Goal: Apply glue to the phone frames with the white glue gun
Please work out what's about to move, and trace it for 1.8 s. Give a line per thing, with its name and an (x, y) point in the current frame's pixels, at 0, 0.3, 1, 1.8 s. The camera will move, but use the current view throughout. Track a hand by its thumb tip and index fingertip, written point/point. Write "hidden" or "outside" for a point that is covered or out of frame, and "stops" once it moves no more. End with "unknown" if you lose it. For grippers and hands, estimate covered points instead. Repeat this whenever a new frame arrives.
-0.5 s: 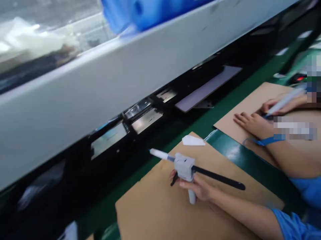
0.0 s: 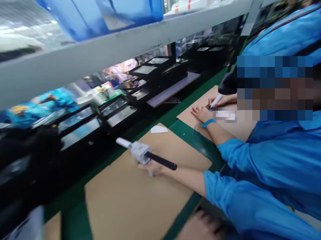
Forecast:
left hand: (219, 226)/(219, 224) (210, 219)/(211, 207) (162, 162)/(162, 163) (164, 161)/(165, 161)

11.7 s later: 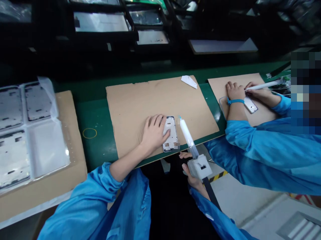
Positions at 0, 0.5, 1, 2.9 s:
white glue gun: (200, 167) (203, 162) (208, 156) (202, 125)
silver phone frame: (170, 134) (168, 133) (169, 61) hidden
silver phone frame: (13, 159) (13, 159) (13, 159) (138, 128)
left hand: (168, 129)/(166, 117) (166, 139)/(168, 128) (142, 128)/(138, 111) (150, 111)/(137, 120)

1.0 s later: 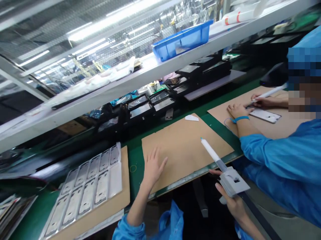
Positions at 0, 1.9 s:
white glue gun: (233, 182) (208, 147)
silver phone frame: (102, 188) (160, 159)
left hand: (163, 158)/(160, 147) (164, 146)/(159, 154)
right hand: (215, 184)/(212, 174) (201, 153)/(194, 150)

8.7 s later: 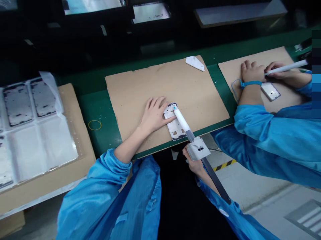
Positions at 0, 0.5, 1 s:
left hand: (175, 117)/(171, 104) (173, 117)/(169, 105) (169, 115)/(165, 103)

